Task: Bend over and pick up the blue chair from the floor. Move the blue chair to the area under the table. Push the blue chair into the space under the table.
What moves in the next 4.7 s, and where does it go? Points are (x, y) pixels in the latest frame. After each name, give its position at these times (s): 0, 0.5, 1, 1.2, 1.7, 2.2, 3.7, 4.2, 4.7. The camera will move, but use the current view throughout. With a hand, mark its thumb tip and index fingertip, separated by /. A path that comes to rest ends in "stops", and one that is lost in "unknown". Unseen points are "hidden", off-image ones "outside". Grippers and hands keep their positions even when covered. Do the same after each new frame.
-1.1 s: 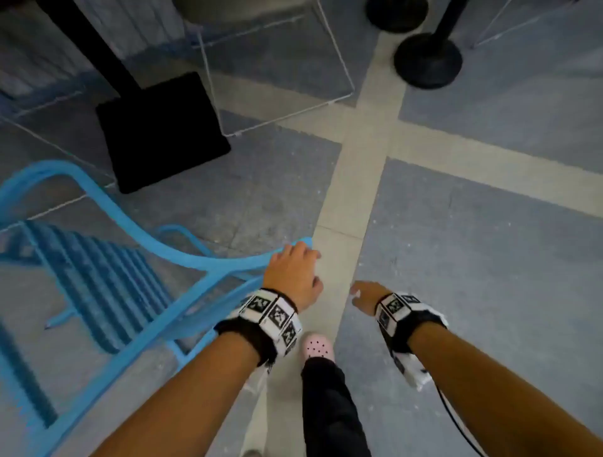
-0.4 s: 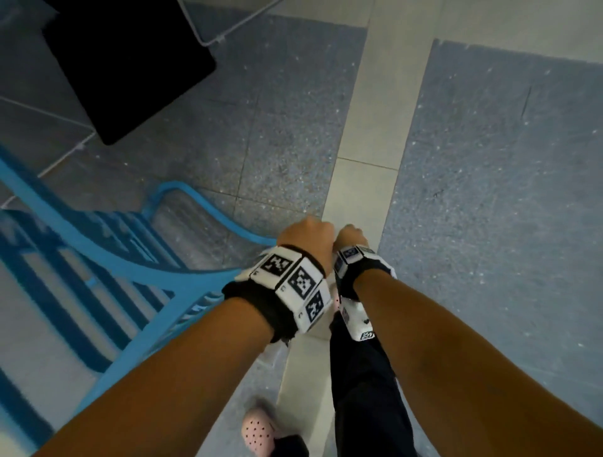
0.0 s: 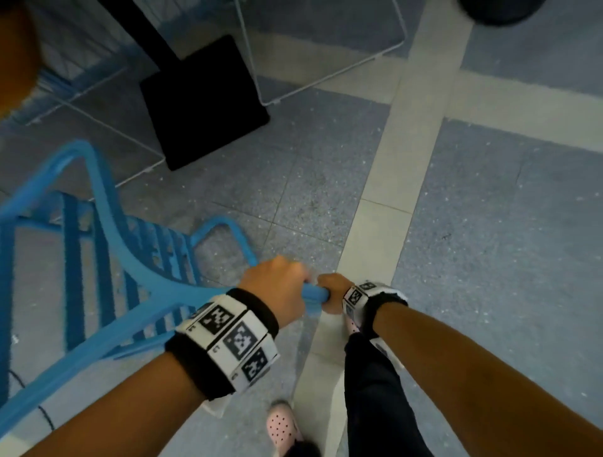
blue slatted chair: (127, 283) outside outside outside outside outside outside outside outside
left hand: (296, 291)/(312, 280) outside unknown
right hand: (320, 302)/(319, 303) outside outside outside outside outside (127, 383)/(143, 350) (92, 279)/(106, 257) (93, 248)/(107, 234)

